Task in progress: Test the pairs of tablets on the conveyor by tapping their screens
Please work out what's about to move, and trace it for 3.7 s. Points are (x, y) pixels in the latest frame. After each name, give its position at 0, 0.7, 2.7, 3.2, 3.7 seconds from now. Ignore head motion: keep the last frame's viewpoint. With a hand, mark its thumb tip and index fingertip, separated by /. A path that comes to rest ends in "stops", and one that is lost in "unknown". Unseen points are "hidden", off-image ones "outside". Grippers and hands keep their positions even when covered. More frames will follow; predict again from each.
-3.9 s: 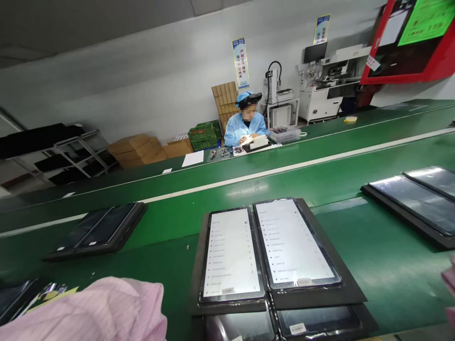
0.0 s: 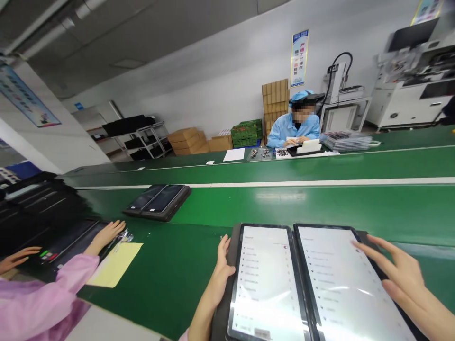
left hand: (233, 265)/(225, 235) (210, 254)/(209, 249) (214, 317)/(222, 297) (229, 271)/(221, 241) (227, 264)/(225, 244)
right hand: (376, 278)/(355, 244) (394, 287)/(367, 290) unknown

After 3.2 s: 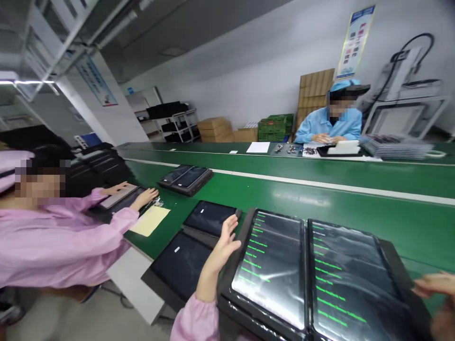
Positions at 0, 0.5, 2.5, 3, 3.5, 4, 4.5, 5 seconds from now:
black foam tray with two tablets: (311, 279) (311, 279) (296, 269) (297, 272) (299, 274) (295, 268) (297, 261) (297, 259)
left hand: (238, 242)/(235, 218) (238, 235)/(237, 221) (291, 211)/(297, 216) (287, 215)/(295, 215) (288, 212)/(297, 217) (292, 213)/(297, 216) (284, 218)/(300, 212) (307, 209)/(298, 219)

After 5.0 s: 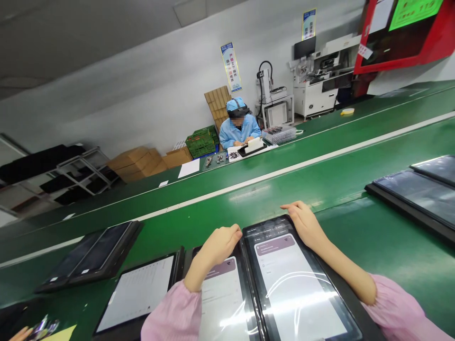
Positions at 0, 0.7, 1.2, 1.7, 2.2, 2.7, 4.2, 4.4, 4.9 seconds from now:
black foam tray with two tablets: (252, 289) (257, 281) (252, 285) (255, 302) stops
left hand: (241, 229)/(241, 240) (246, 236)/(245, 245) (224, 238)/(228, 232) (214, 259)/(221, 250) (242, 259)/(242, 251) (242, 247)/(244, 261) (228, 293)/(231, 234) (190, 279)/(202, 245) (241, 258)/(242, 244)
right hand: (292, 208)/(280, 210) (283, 207)/(290, 222) (296, 204)/(283, 209) (317, 250)/(299, 248) (305, 242)/(302, 235) (307, 244)/(305, 238) (310, 269)/(296, 261) (293, 324)/(272, 299) (302, 233)/(299, 222)

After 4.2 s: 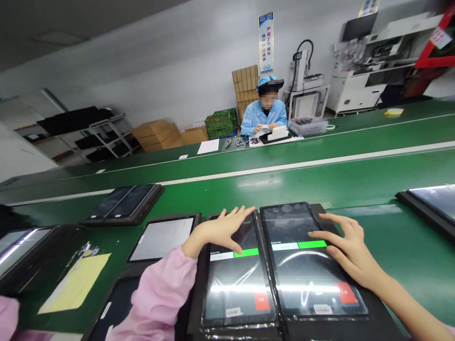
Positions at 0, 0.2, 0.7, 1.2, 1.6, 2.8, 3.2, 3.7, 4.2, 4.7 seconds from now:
black foam tray with two tablets: (269, 265) (269, 265) (269, 265) (269, 265) (269, 265) (299, 248) (344, 248) outside stops
black foam tray with two tablets: hidden hidden hidden hidden hidden (218, 228) (218, 228) (270, 276) (273, 277) (271, 273)
left hand: (241, 254)/(248, 208) (207, 236)/(219, 212) (256, 229)/(257, 218) (256, 217)/(256, 224) (253, 213)/(253, 217) unknown
right hand: (324, 249)/(309, 242) (299, 288)/(282, 266) (318, 221)/(315, 211) (312, 222)/(308, 213) (305, 216)/(307, 203) (402, 286)/(383, 273) unknown

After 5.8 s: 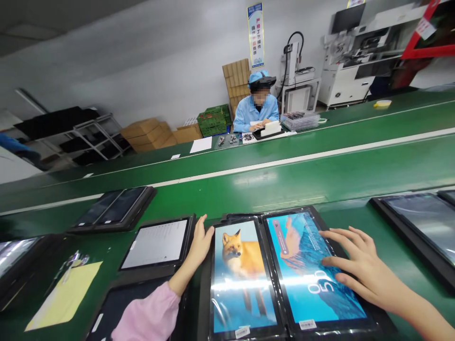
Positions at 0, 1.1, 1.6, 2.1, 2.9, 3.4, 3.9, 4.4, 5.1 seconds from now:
left hand: (215, 230)/(209, 214) (195, 300)/(206, 276) (227, 337)/(231, 319) (214, 301)/(214, 274) (209, 280)/(205, 259) (206, 292)/(210, 264) (214, 302)/(221, 266) (250, 262)/(256, 229) (265, 265)/(270, 237)

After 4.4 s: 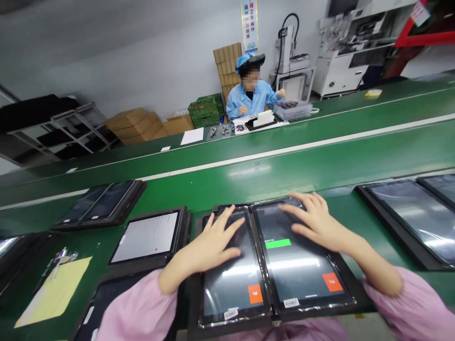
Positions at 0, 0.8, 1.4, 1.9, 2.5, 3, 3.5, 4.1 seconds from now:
black foam tray with two tablets: (263, 262) (263, 262) (260, 253) (254, 250) (268, 242) (261, 257) stops
left hand: (239, 250)/(245, 219) (253, 253)/(258, 225) (228, 198)/(231, 208) (241, 191)/(240, 208) (248, 208)/(247, 211) (232, 207)/(239, 196) (231, 237)/(237, 239) (243, 247)/(249, 231)
right hand: (287, 222)/(278, 209) (288, 214)/(285, 216) (294, 201)/(286, 198) (290, 195)/(288, 198) (306, 177)/(284, 192) (297, 205)/(285, 206) (301, 233)/(290, 236) (307, 225)/(307, 221)

